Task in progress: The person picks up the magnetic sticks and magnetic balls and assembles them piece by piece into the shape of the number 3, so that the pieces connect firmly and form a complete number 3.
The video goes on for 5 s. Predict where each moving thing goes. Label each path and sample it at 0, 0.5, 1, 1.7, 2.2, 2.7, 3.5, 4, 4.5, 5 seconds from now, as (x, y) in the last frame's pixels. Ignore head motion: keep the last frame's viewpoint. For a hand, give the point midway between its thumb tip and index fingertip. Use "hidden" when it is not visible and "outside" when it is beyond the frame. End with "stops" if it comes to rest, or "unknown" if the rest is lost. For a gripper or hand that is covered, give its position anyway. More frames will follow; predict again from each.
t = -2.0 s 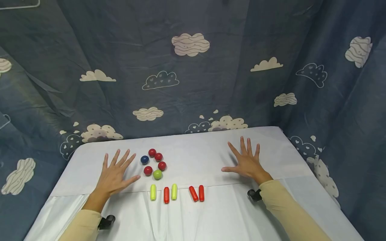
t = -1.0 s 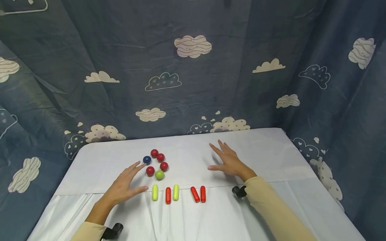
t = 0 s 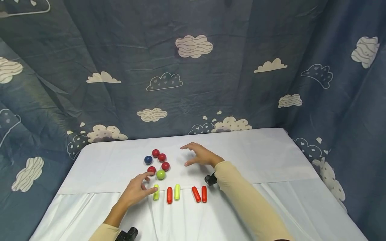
yellow-green magnetic stick: (156, 192) (156, 192) (156, 192) (156, 192) (156, 192) (155, 193) (163, 195) (177, 207) (188, 224) (191, 221)
left hand: (162, 181) (163, 183) (164, 184) (164, 187) (163, 187) (162, 188) (172, 194) (187, 207) (196, 222) (199, 219)
right hand: (189, 156) (177, 159) (172, 164) stops

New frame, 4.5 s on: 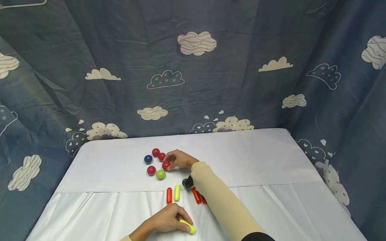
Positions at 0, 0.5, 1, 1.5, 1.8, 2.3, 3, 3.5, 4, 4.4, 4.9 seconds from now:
yellow-green magnetic stick: (188, 227) (191, 223) (193, 220) stops
red magnetic ball: (166, 165) (166, 166) (166, 166) (168, 163) (171, 161) (184, 165) (203, 182) (212, 193) (214, 213) (211, 214) (210, 215)
left hand: (196, 225) (199, 221) (200, 217) stops
right hand: (172, 165) (172, 165) (172, 165) (173, 164) (176, 161) (188, 164) (204, 181) (216, 194) (220, 213) (217, 215) (215, 215)

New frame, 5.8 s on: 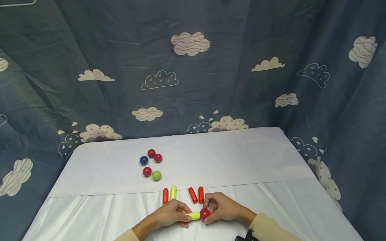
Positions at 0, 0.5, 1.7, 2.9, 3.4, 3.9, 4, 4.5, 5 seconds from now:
red magnetic ball: (147, 172) (147, 172) (147, 171) (142, 176) (147, 189) (159, 209) (161, 212) (172, 216) (177, 217)
left hand: (198, 215) (187, 211) (154, 170) (151, 174) (157, 189) (168, 210) (170, 213) (180, 215) (186, 217)

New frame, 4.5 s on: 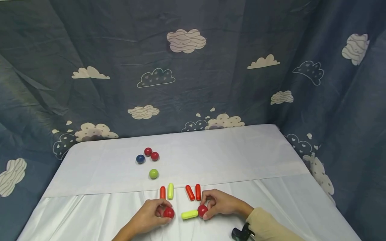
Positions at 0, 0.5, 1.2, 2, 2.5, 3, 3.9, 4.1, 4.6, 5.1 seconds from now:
red magnetic stick: (198, 192) (198, 192) (198, 192) (198, 192) (198, 192) (198, 192) (198, 192) (198, 192) (199, 188) (202, 184)
left hand: (178, 213) (183, 215) (185, 214) (185, 214) (190, 213) stops
right hand: (208, 211) (208, 211) (208, 210) (208, 210) (207, 212) (209, 207) (201, 191) (201, 193) (204, 188) (204, 183)

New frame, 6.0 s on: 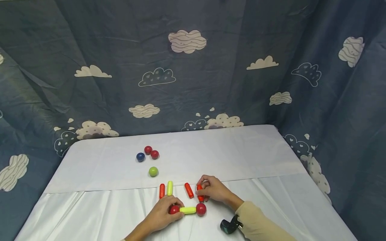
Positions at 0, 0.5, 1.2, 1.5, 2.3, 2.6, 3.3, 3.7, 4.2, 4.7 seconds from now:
green magnetic ball: (153, 171) (153, 171) (153, 171) (153, 171) (152, 172) (153, 172) (154, 171) (167, 167) (180, 165) (194, 167)
right hand: (202, 188) (202, 189) (193, 169) (179, 165) (158, 171) (159, 172) (159, 171) (171, 165) (185, 162) (197, 164)

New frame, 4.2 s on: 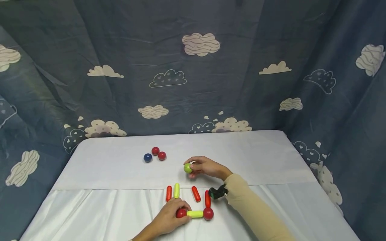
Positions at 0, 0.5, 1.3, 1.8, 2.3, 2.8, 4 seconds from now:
green magnetic ball: (188, 168) (202, 171) (207, 184) stops
right hand: (193, 165) (205, 168) (210, 181) (210, 183) (209, 185) (209, 184) (200, 194)

